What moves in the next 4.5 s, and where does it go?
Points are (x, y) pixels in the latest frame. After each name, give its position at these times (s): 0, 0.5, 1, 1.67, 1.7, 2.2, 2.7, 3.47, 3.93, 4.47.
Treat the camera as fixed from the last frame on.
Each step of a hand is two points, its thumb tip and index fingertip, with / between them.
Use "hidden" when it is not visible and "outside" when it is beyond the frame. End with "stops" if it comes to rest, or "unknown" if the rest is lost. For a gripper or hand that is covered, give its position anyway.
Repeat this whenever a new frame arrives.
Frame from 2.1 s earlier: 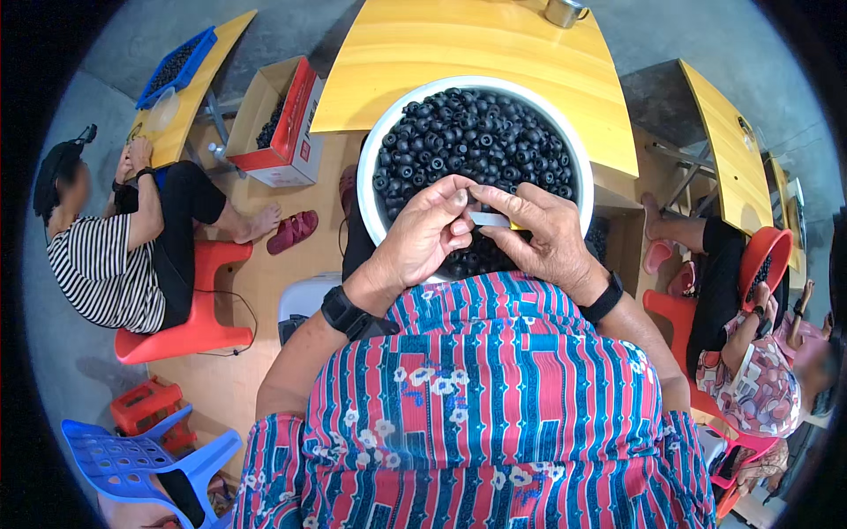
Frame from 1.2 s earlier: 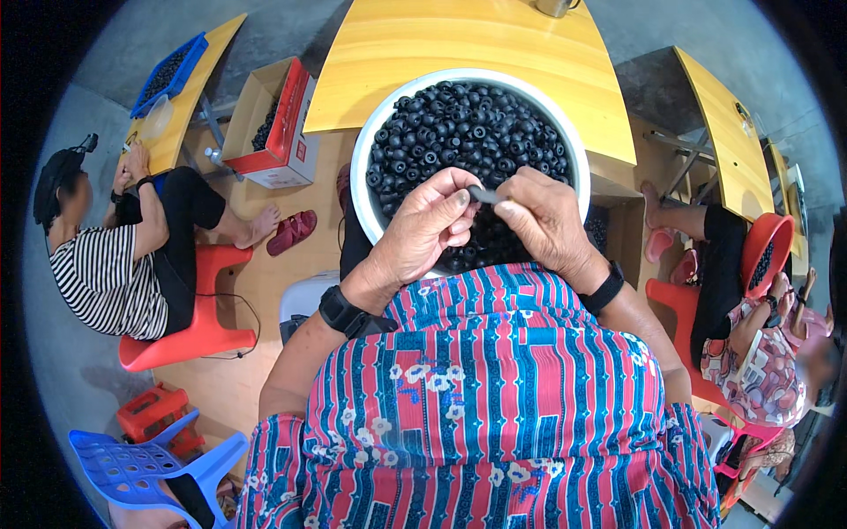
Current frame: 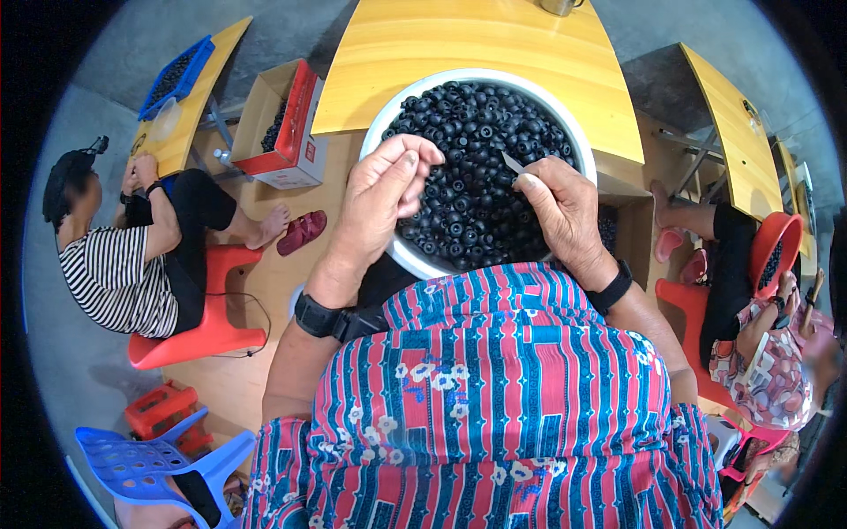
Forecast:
small yellow-handled knife: (516, 167) (513, 168) (529, 195) (519, 203) (519, 201) (497, 204) (497, 203) (496, 201) (503, 185) (509, 167)
black bead: hidden (437, 160) (494, 195) (492, 200) (491, 198) (475, 189) (479, 192) stops
left hand: (416, 152)/(436, 160) (432, 168)/(429, 150) (485, 194)/(495, 189) (482, 191)/(497, 198) (481, 190)/(496, 198) (463, 179)/(482, 194) (471, 187)/(487, 197) (473, 188)/(486, 198) unknown
right hand: (521, 180)/(522, 184) (520, 181)/(523, 185) (504, 212)/(503, 178) (496, 214)/(498, 184) (496, 214)/(498, 183) (495, 217)/(506, 203) stops

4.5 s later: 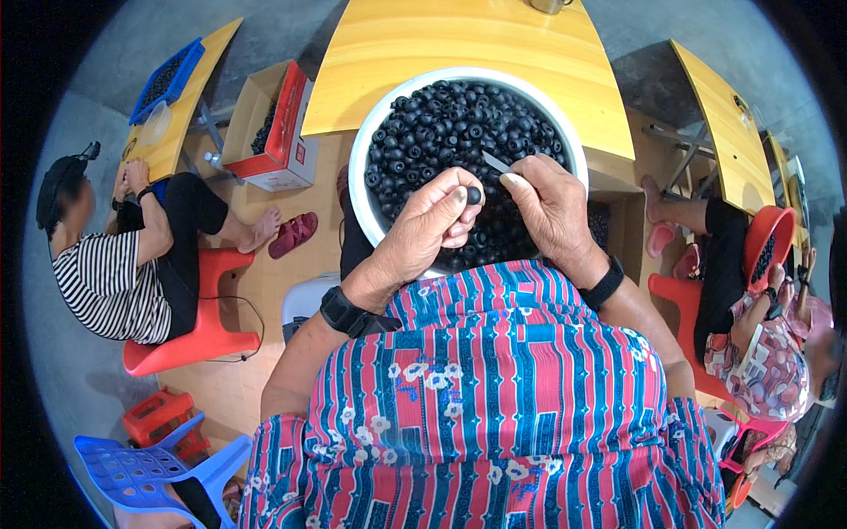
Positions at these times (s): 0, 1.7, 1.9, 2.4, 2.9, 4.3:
small yellow-handled knife: (500, 165) (484, 193) (492, 168) (493, 203) (506, 209) (502, 198)
right hand: (500, 186)/(511, 185) (489, 200)/(501, 196) (498, 183)/(506, 182) (486, 209)/(470, 175) (491, 204)/(486, 182) (476, 215)/(479, 188)

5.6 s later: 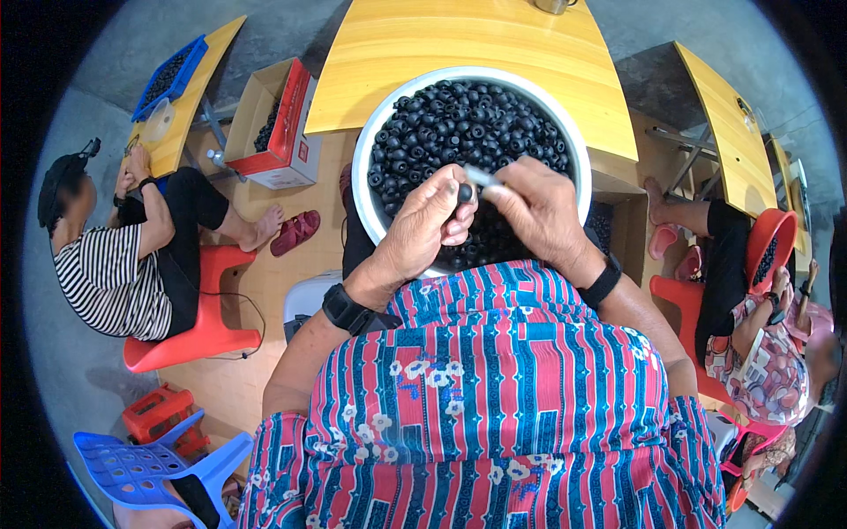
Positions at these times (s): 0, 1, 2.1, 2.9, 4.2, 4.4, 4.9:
small yellow-handled knife: (486, 180) (494, 216) (550, 169) (519, 188) (517, 191) (515, 194) (517, 177)
left hand: (451, 178)/(471, 197) (454, 181)/(477, 187) (471, 183)/(475, 161) (487, 202)/(483, 186) (467, 183)/(485, 188) (468, 182)/(483, 195) (463, 182)/(478, 184)
right hand: (489, 195)/(500, 186) (493, 215)/(466, 181) (524, 166)/(518, 151) (496, 197)/(483, 167) (492, 205)/(489, 180) (490, 207)/(489, 181) (502, 192)/(503, 181)

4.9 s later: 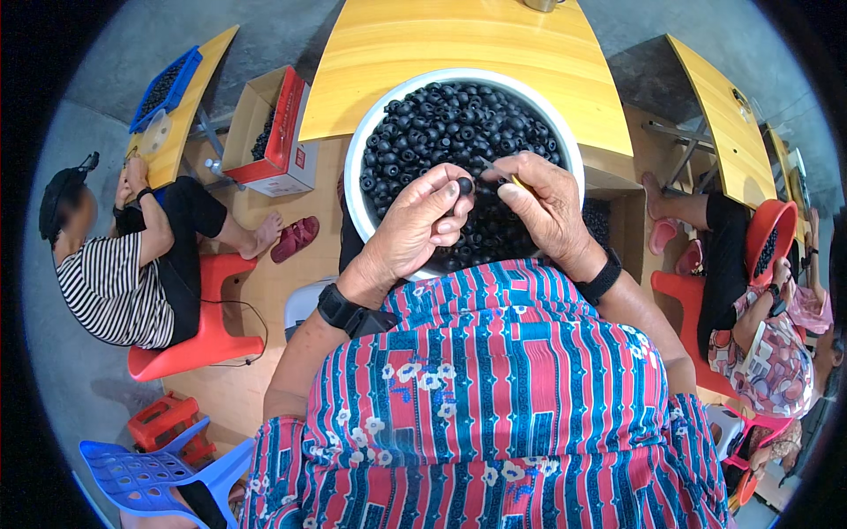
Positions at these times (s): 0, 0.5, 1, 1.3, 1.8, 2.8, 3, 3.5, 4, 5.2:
small yellow-handled knife: (508, 177) (486, 201) (484, 198) (483, 197) (488, 163) (491, 209) (504, 183) (528, 175) (525, 186) (521, 176)
black bead: (464, 185) (466, 188) (467, 188) (466, 186) (460, 187) (457, 190) (459, 187) (453, 181) (464, 191) (436, 181)
left hand: (455, 184)/(470, 185) (455, 187)/(469, 188) (456, 189)/(471, 188) (455, 187)/(470, 186) (450, 183)/(464, 188) (445, 178)/(463, 182) (447, 182)/(464, 183) (440, 175)/(459, 178) (459, 189)/(469, 189) (423, 166)/(440, 167)
right hand: (494, 193)/(494, 182) (483, 213)/(492, 200) unknown

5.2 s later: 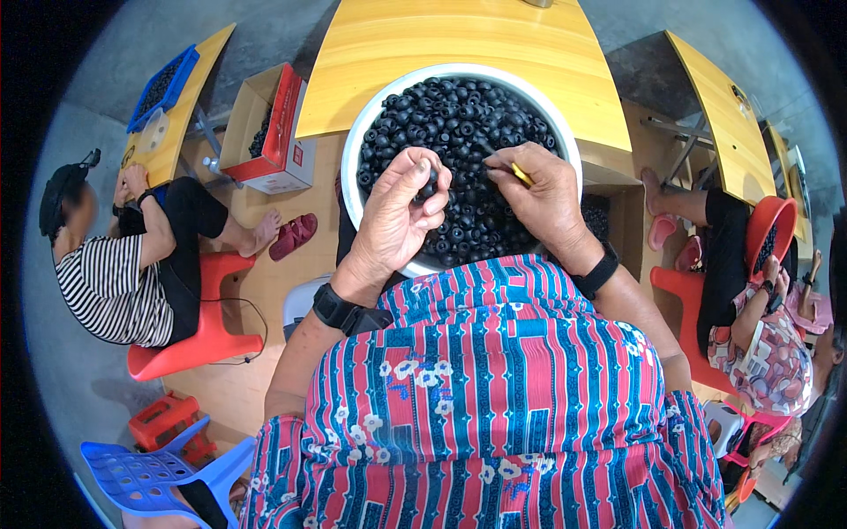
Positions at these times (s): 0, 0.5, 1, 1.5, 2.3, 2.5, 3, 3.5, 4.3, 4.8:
small yellow-handled knife: (516, 171) (488, 180) (518, 170) (523, 179) (492, 175) (477, 198) (479, 199) (478, 196) (475, 193) (496, 184)
black bead: hidden hidden (488, 169) (479, 188) (461, 184) stops
left hand: (417, 162)/(434, 163) (421, 165)/(435, 176) (431, 169)/(444, 182) (465, 190)/(472, 184) (452, 180)/(468, 185) (445, 177)/(464, 184) (445, 179)/(466, 189) (448, 181)/(464, 193) (450, 182)/(464, 191) (450, 182)/(466, 187)
right hand: (497, 173)/(496, 160) (489, 190)/(485, 168) (490, 175)/(491, 157) (483, 196)/(486, 174) (486, 194)/(491, 178) (476, 208)/(489, 194) (476, 211)/(487, 195) unknown

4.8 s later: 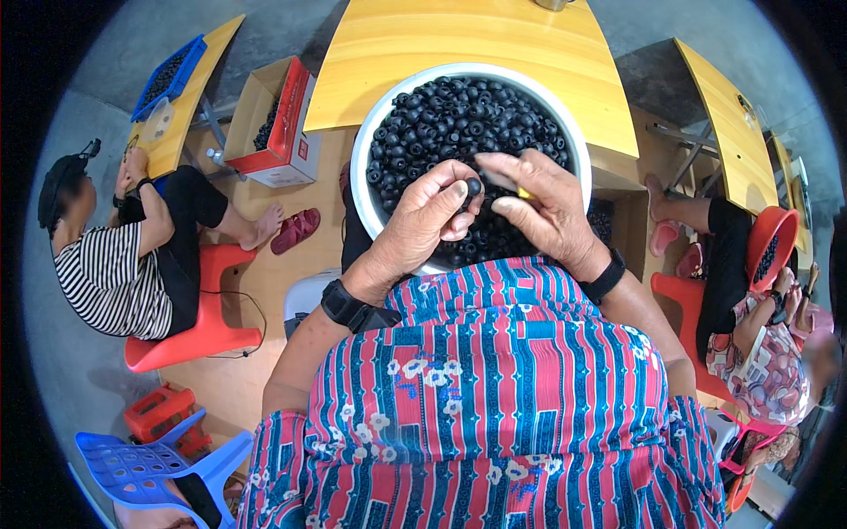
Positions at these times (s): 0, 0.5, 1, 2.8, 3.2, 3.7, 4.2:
small yellow-handled knife: (511, 185) (498, 212) (497, 212) (545, 180) (533, 185) (523, 191) (491, 200)
black bead: hidden hidden hidden (497, 183) (491, 191) (488, 192) (472, 182)
left hand: (464, 181)/(479, 187) (457, 174)/(477, 182) (455, 171)/(475, 178) (471, 178)/(483, 168) (479, 191)/(488, 185) (480, 192)/(493, 190) (465, 180)/(479, 179)
right hand: (496, 204)/(489, 163) (491, 220)/(473, 172) (496, 216)/(474, 176) (503, 192)/(503, 168) (489, 203)/(493, 180) (487, 206)/(495, 182) (489, 212)/(499, 195)

